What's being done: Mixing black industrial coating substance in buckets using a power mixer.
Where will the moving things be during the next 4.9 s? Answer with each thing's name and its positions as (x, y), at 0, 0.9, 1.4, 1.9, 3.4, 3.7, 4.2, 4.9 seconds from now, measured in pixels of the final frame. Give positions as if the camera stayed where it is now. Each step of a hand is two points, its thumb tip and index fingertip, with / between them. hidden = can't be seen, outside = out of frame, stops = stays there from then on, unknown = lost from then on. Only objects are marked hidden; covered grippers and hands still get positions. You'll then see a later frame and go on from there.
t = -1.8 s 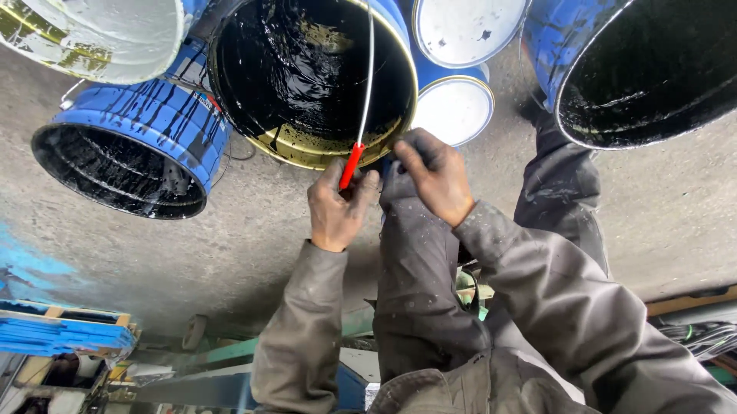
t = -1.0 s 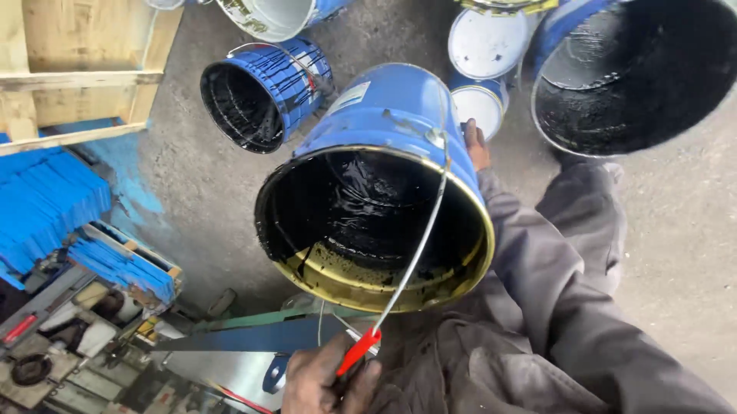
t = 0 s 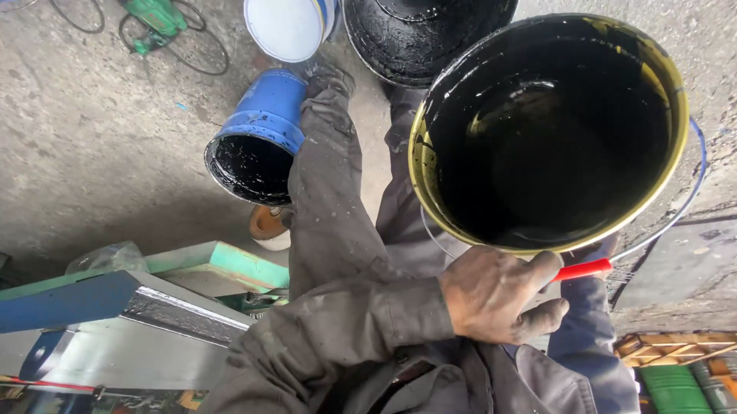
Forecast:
large blue bucket with gold rim and red grip: (548, 136) (505, 131) (499, 142) (504, 147) (495, 133) (493, 134) (500, 131) (552, 179)
left hand: (565, 312)/(542, 279) (532, 284)/(506, 260) (525, 292)/(505, 266) (529, 300)/(508, 274) (526, 281)/(499, 254) (528, 282)/(501, 256) (534, 289)/(503, 261) (559, 374)/(552, 338)
right hand: (589, 218)/(556, 206) (601, 249)/(579, 237) (607, 263)/(583, 258) (607, 267)/(585, 263) (606, 254)/(580, 252) (608, 253)/(585, 250) (607, 241)/(584, 240) (575, 221)/(559, 219)

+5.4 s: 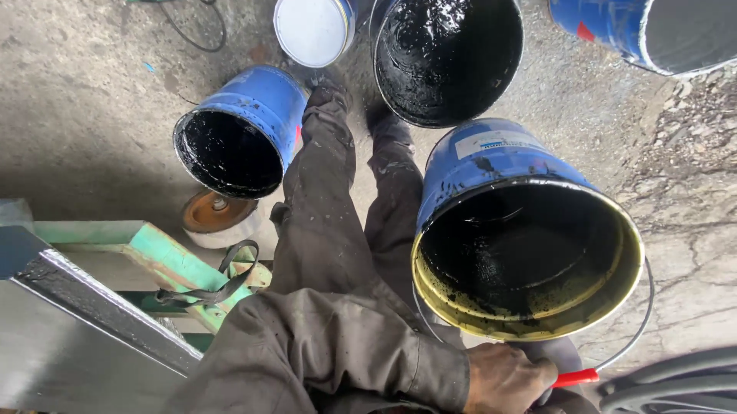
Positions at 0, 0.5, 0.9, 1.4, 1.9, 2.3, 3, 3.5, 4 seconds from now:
large blue bucket with gold rim and red grip: (524, 236) (481, 210) (347, 127) outside outside outside outside stops
left hand: (534, 405)/(532, 390) (503, 392)/(496, 373) (284, 334)/(269, 310) (67, 13)/(96, 36) outside outside (279, 173)/(282, 168) (282, 143)/(285, 137) (254, 141)/(259, 135)
right hand: (542, 272)/(528, 263) (482, 205)/(478, 198) (404, 151)/(406, 144) (403, 174)/(397, 169) (404, 215)/(400, 210) (407, 160)/(405, 158) outside outside (214, 61)/(202, 50)

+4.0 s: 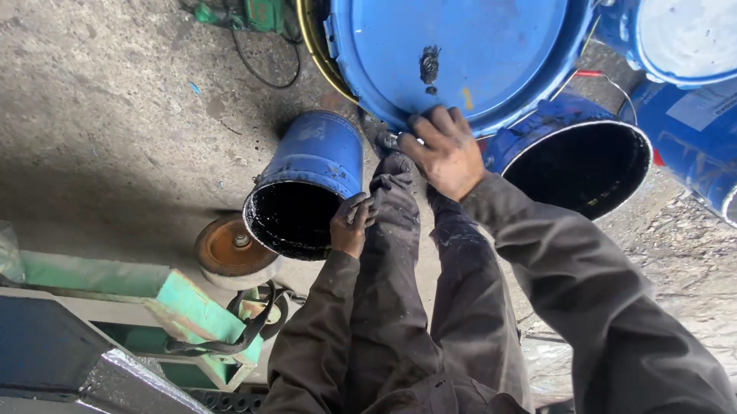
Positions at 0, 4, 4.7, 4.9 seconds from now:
small blue can with white handle: hidden hidden (440, 227) (425, 217)
dark-handled prying tool: hidden (443, 244) (483, 231) hidden
left hand: (364, 205)/(364, 196) (419, 168)/(397, 178) (446, 249)/(443, 238) (434, 255)/(437, 237)
right hand: (417, 155)/(411, 141) (437, 251)/(435, 247) (476, 234)/(474, 231) (448, 210)/(448, 196)

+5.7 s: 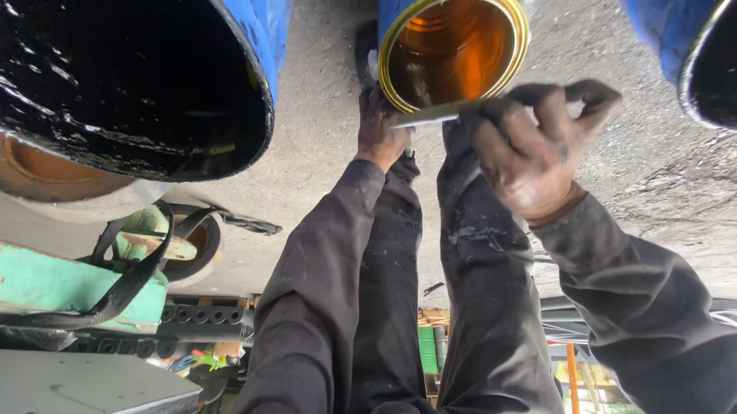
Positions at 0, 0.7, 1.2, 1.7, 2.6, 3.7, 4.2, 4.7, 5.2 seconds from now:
small blue can with white handle: (449, 48) (449, 48) outside (665, 262) outside outside (724, 222) (494, 95) outside
left hand: (407, 117)/(409, 91) (411, 143)/(412, 122) (472, 123)/(454, 85) outside outside outside outside (689, 308)/(662, 278) outside

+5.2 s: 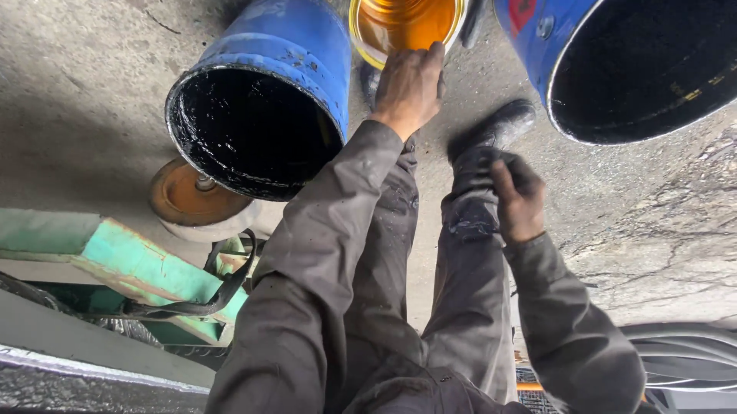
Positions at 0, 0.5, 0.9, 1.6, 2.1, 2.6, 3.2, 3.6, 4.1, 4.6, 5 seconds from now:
small blue can with white handle: (408, 21) (406, 41) (406, 41) (406, 41) (406, 41) (406, 41) (406, 41) (406, 41) outside outside outside
small white can lid: hidden hidden hidden hidden hidden (443, 53) (410, 56) (405, 50) outside outside outside
left hand: (439, 83)/(435, 62) (411, 107)/(415, 69) (412, 110)/(415, 72) (401, 158)/(398, 144) (391, 169)/(390, 158) (400, 207)/(398, 196) (410, 179)/(405, 162) (434, 160)/(428, 139) (421, 181)/(423, 182) (408, 200)/(408, 195) (389, 218)/(390, 208)
right hand: (495, 165)/(485, 156) outside outside unknown

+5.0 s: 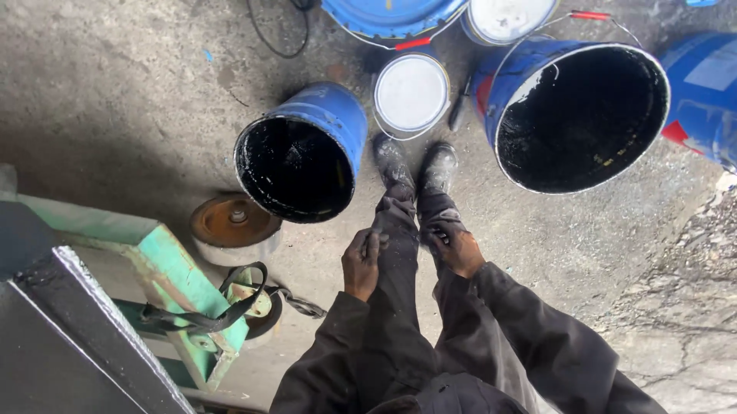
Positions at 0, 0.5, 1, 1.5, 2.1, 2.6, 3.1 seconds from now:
left hand: (375, 236)/(378, 231) (339, 231)/(340, 225) (323, 221)/(326, 213) (316, 188)/(314, 171) (272, 230)/(291, 237) (315, 157)/(316, 150) outside
right hand: (432, 237)/(433, 225) (425, 225)/(429, 217) (451, 234)/(450, 224) (607, 262)/(604, 250) (551, 280)/(546, 263) (536, 280)/(533, 270) (468, 218)/(462, 213)

